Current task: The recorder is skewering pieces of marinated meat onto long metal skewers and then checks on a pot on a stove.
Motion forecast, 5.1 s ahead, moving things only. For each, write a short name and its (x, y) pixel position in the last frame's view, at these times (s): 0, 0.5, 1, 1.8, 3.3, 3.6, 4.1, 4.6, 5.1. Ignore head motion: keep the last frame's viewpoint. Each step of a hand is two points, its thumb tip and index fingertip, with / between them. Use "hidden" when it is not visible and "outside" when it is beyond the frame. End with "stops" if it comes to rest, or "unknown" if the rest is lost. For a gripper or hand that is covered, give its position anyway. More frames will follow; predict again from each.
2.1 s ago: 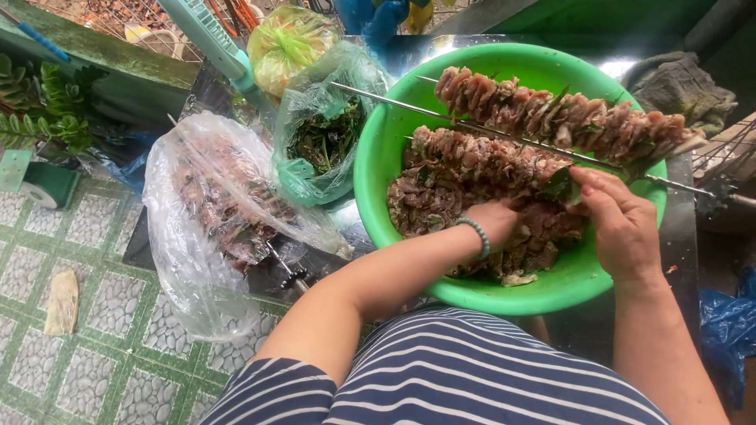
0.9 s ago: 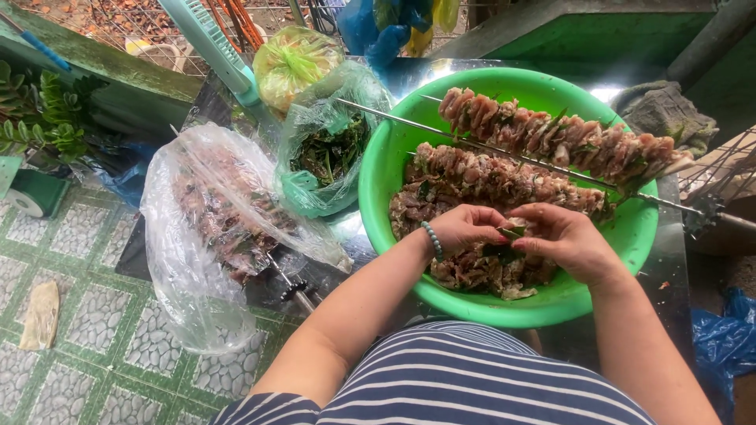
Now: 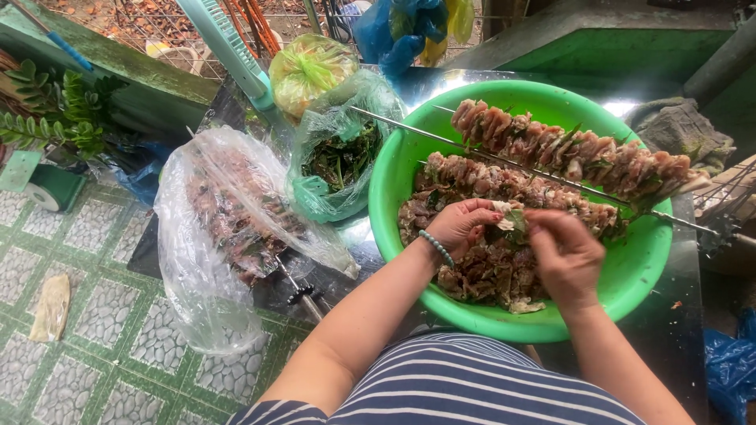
piece of marinated meat with green leaf: (509, 217) (505, 217) (499, 214) (503, 211) (426, 117) (434, 120) (425, 115) (420, 109) (432, 111)
left hand: (493, 215)/(498, 208) (499, 225)/(500, 213) (495, 221)/(498, 209) (495, 207)/(496, 194) (421, 100)/(420, 105) (437, 105)/(430, 108) (420, 111)/(419, 103) (416, 107)/(419, 97) (429, 113)/(432, 103)
right hand: (526, 233)/(519, 223) (510, 227)/(516, 221) (507, 227)/(505, 213) (532, 209)/(523, 199) (635, 222)/(664, 215) stops

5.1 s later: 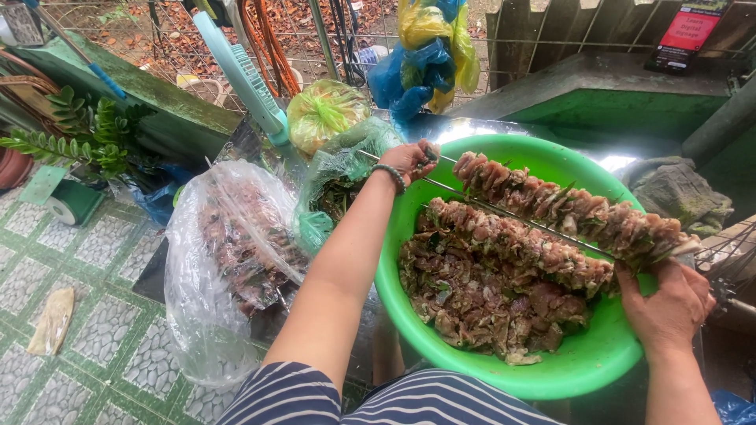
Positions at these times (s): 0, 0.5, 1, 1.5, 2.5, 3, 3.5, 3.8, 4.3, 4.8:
multi-pronged metal skewer loaded with meat: (543, 227) (543, 228) (538, 226) (549, 226) (559, 234) (549, 235) stops
piece of marinated meat with green leaf: (429, 153) (431, 160) (431, 152) (458, 164) (483, 187) stops
small piece of marinated meat: hidden hidden hidden hidden hidden hidden (529, 292) (503, 276) (453, 235) (459, 252)
left hand: (425, 154)/(429, 145) (433, 149)/(427, 143) (430, 155)/(432, 144) (461, 171)/(467, 158) (476, 190)/(470, 158) (447, 220)/(446, 216) (468, 237)/(470, 232) (500, 282)/(507, 265) (452, 229)/(452, 221) (460, 247)/(461, 236)
right hand: (618, 273)/(647, 268) (617, 274)/(646, 270) (616, 276)/(648, 276) (633, 270)/(661, 269) (632, 267)/(662, 251) (538, 303)/(531, 291) (530, 303)/(531, 293) (507, 282)/(504, 273) (489, 270)/(489, 257) (465, 264)/(460, 256)

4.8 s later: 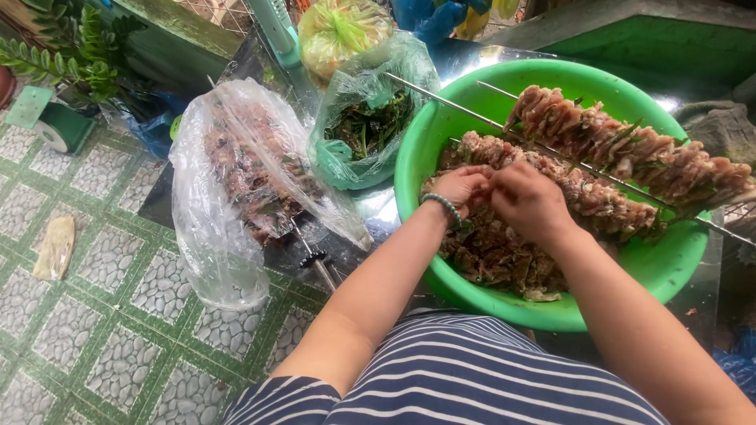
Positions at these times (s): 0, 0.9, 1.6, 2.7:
multi-pronged metal skewer loaded with meat: (593, 169) (593, 169) (593, 169) (605, 183)
small piece of marinated meat: (487, 183) (476, 163) (509, 183) (480, 88)
left hand: (486, 180)/(489, 168) (476, 155)/(474, 147) (501, 184)/(502, 173) (491, 87)/(487, 81)
right hand: (495, 195)/(491, 185) (477, 230)/(473, 216) (513, 183)/(510, 178) (706, 222)/outside

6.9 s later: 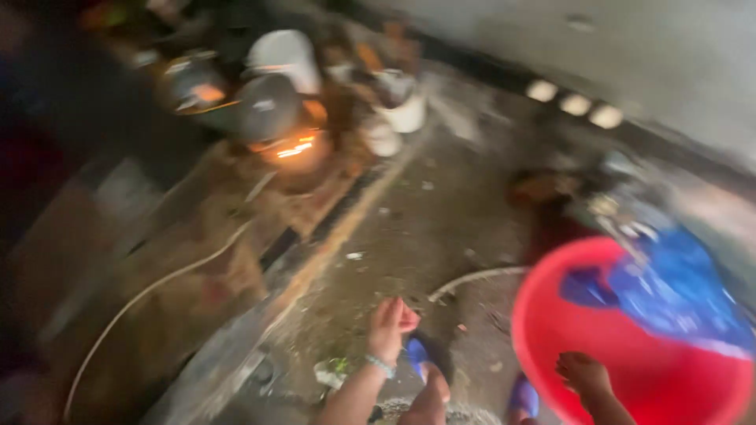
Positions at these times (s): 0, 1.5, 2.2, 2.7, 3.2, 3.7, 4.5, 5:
pair of long wooden chopsticks: (396, 50) (396, 50) (396, 50) (345, 35) (366, 16) (341, 52) (177, 128) (299, 136)
left hand: (401, 301)/(410, 309) (563, 351)/(569, 363) (331, 271)/(334, 272) (347, 120)/(349, 118) (375, 103)/(375, 106) (387, 62)/(383, 52) (249, 137)/(257, 132) (276, 165)/(279, 166)
right hand: (563, 358)/(557, 351) (555, 359)/(566, 367) (533, 228)/(537, 219) (426, 73)/(430, 60) (444, 51)/(446, 49) (443, 46)/(445, 43) (364, 207)/(361, 205) (407, 208)/(403, 198)

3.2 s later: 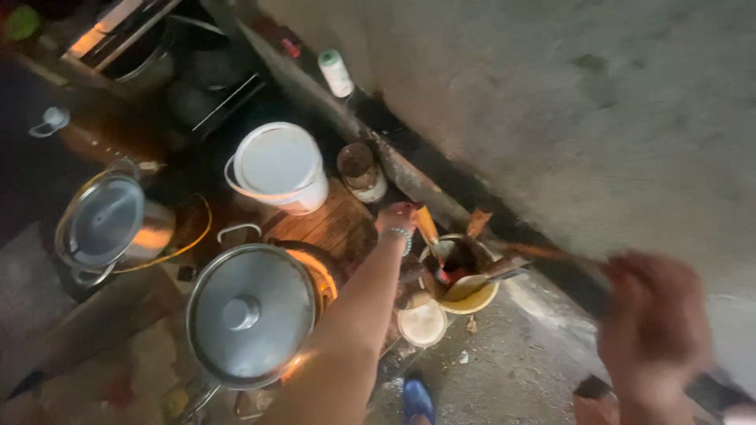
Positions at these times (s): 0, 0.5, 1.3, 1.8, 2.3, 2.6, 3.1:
pair of long wooden chopsticks: (561, 257) outside outside (363, 383) (308, 382) (321, 347) outside
round metal pot lid with knob: (250, 315) (250, 315) (250, 315) (250, 315) (288, 339) (305, 305) (348, 221)
left hand: (415, 205)/(412, 208) (520, 265)/(519, 250) (254, 302)/(268, 290) (282, 307)/(285, 301) outside outside outside
right hand: (632, 279)/(632, 272) (687, 323)/(683, 311) (416, 418)/(407, 400) (464, 394)/(459, 375) (425, 371)/(421, 330) (420, 355)/(419, 342) (460, 299)/(467, 273)

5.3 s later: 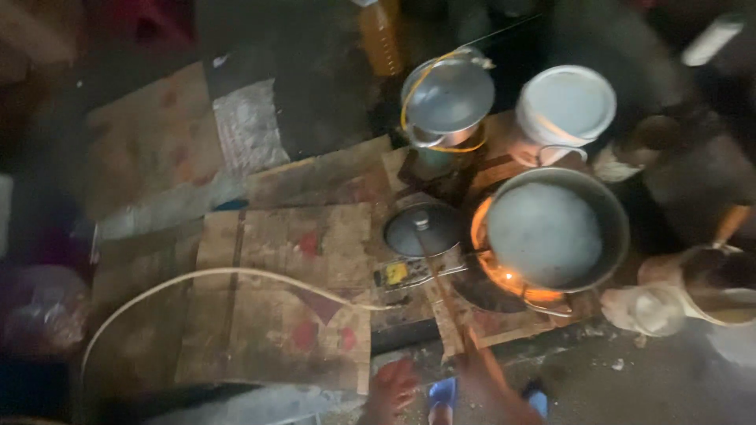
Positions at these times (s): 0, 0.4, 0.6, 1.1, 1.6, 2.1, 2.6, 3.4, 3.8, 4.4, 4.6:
pair of long wooden chopsticks: (446, 295) (509, 370) (601, 404) (553, 276) (604, 255) (614, 296) (590, 276) (585, 273) (516, 298) (593, 302) (560, 276)
round metal pot lid with knob: (423, 230) (417, 252) stops
left hand: (403, 361)/(409, 365) (471, 307)/(485, 321) (503, 302)/(529, 315) (394, 374)/(402, 381) (387, 364)/(394, 374) (393, 363)/(396, 368) (394, 370)/(396, 370) (399, 372)/(400, 372) (402, 372)/(403, 373) (402, 377)/(400, 382) (403, 378)/(403, 379)

